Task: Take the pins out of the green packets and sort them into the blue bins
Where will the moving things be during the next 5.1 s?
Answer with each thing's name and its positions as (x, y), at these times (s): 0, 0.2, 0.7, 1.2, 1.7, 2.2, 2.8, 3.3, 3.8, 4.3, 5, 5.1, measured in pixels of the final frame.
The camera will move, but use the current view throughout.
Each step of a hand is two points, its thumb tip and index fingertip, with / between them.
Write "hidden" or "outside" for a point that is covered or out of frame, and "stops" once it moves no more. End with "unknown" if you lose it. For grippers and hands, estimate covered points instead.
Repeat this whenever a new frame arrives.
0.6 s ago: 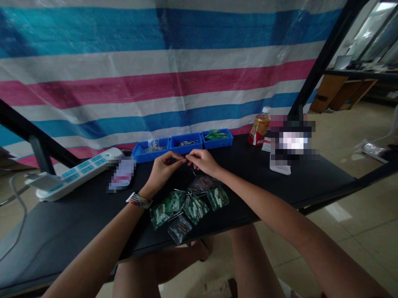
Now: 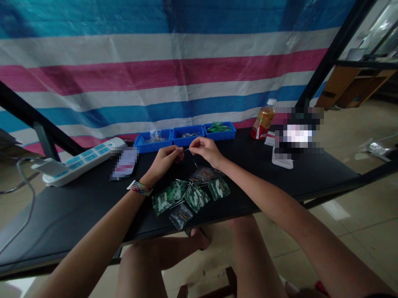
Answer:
thin metal pin: (187, 150) (187, 147) (186, 147) (188, 149) (186, 146) (201, 139) hidden hidden hidden hidden hidden hidden
thin metal pin: (196, 165) (196, 165) (196, 165) (196, 165) (196, 165) (196, 165) (189, 159) (187, 149) (186, 150) (188, 148) (200, 132) hidden
left hand: (185, 148)/(183, 157) (186, 150)/(183, 154) (183, 147)/(181, 153) (187, 152)/(181, 154) (185, 148)/(180, 149) (181, 149)/(181, 149) (185, 152)/(185, 157) (187, 149)/(184, 152) (185, 148)/(181, 157) (188, 150)/(184, 151) (181, 149)/(179, 151) (181, 149)/(180, 151)
right hand: (189, 150)/(192, 147) (189, 146)/(192, 145) (189, 148)/(193, 146) (190, 147)/(192, 146) (188, 145)/(192, 146) (199, 134)/(202, 142) (189, 159)/(191, 157) (188, 148)/(192, 149) (188, 151)/(192, 148) (190, 149)/(193, 148) (205, 135)/(202, 133) (205, 137)/(202, 137)

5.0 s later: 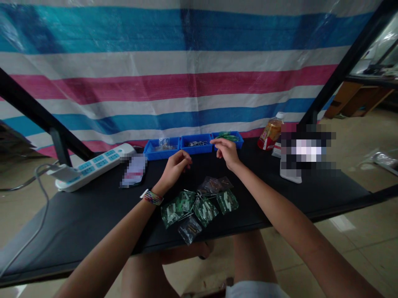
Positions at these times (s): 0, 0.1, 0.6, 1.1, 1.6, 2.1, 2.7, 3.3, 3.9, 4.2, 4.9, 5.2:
small clear plastic bag: hidden (208, 184) (208, 184) (205, 178) (198, 163) (195, 161) (197, 161) (173, 150) (165, 146) (168, 146) hidden hidden
thin metal pin: hidden hidden hidden hidden hidden hidden hidden (188, 192) (188, 192) (188, 185) (196, 162) (196, 160)
left hand: (191, 160)/(189, 162) (191, 161)/(190, 162) (195, 166)/(194, 165) (196, 165)/(196, 165) (200, 163)/(195, 163) (190, 154)/(192, 167) (196, 159)/(192, 157) (179, 150)/(172, 148) (166, 149)/(165, 145) (170, 150)/(169, 148) (196, 163)/(192, 166) (197, 162)/(192, 162)
right hand: (214, 146)/(211, 144) (214, 148)/(211, 148) (207, 183)/(207, 180) (207, 176)/(207, 174) (197, 162)/(200, 158) (198, 160)/(198, 159) (196, 160)/(200, 154) (203, 166)/(202, 165) (195, 184)/(184, 193) (195, 181)/(193, 184) (197, 162)/(199, 160) (197, 161)/(199, 161)

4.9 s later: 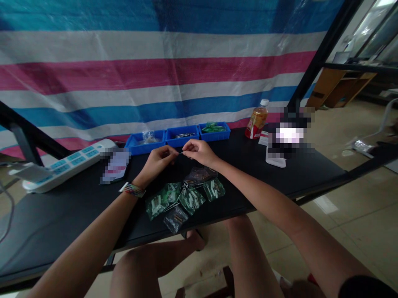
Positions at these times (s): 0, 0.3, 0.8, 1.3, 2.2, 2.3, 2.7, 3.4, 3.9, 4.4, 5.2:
small clear plastic bag: (195, 176) (195, 176) (195, 176) (195, 176) (195, 176) (195, 176) (192, 173) (185, 161) (181, 151) (181, 155) (179, 150)
left hand: (181, 153)/(177, 157) (181, 153)/(177, 154) (177, 150)/(175, 158) (177, 152)/(174, 155) (174, 150)/(173, 152) (174, 151)/(174, 152) (175, 152)/(175, 153) (179, 152)/(180, 156) (184, 154)/(177, 160) (179, 151)/(179, 155) (173, 144)/(175, 161)
right hand: (182, 153)/(185, 151) (182, 151)/(185, 151) (185, 151)/(186, 150) (187, 150)/(188, 148) (190, 154)/(186, 154) (191, 167)/(189, 165) (192, 170)/(190, 166) (183, 156)/(187, 154) (180, 154)/(185, 152) (183, 153)/(181, 152) (183, 149)/(186, 148)

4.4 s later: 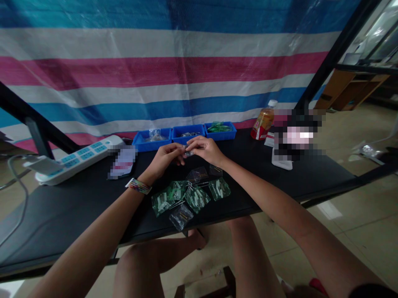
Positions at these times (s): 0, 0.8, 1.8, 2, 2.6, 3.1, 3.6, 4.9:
small clear plastic bag: (187, 153) (186, 148) (158, 138) (151, 135) (152, 135) hidden hidden hidden
thin metal pin: hidden hidden hidden (193, 185) (197, 174) (188, 155) (188, 147) (187, 148)
left hand: (186, 149)/(185, 154) (180, 142)/(181, 159) (160, 137)/(157, 133) (162, 141)/(162, 139) (169, 144)/(170, 144) (188, 152)/(182, 159) (185, 149)/(182, 152) (183, 150)/(181, 154)
right hand: (189, 152)/(187, 151) (189, 147)/(192, 147) (195, 184)/(194, 183) (200, 187)/(199, 187) (201, 175)/(200, 173) (191, 159)/(193, 157) (192, 149)/(195, 146) (190, 148)/(194, 145)

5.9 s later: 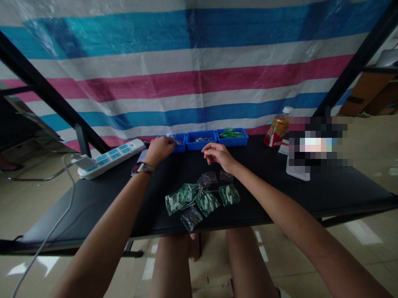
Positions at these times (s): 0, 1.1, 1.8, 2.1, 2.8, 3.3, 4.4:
right hand: (205, 152)/(204, 152) (204, 155)/(202, 154) (205, 154)/(203, 154) (203, 155)/(201, 155) (205, 153)/(203, 153) (204, 155)/(202, 154) (206, 172)/(206, 169)

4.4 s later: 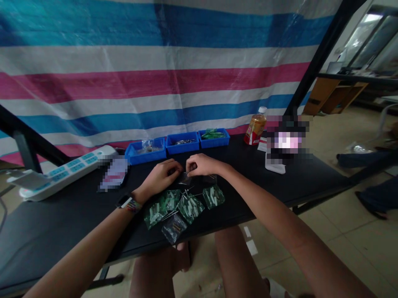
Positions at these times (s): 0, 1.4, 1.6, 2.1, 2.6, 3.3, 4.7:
small clear plastic bag: (185, 178) (177, 158) (178, 162) (179, 164) (175, 165) (155, 145) hidden
small clear plastic bag: hidden (185, 176) (185, 176) (185, 176) (185, 176) (178, 182) (178, 165)
right hand: (188, 177)/(188, 173) (177, 162)/(182, 159) (179, 161)/(179, 161) (174, 160)/(180, 159) (180, 161)/(175, 163) (175, 185)/(175, 185) (174, 163)/(177, 162)

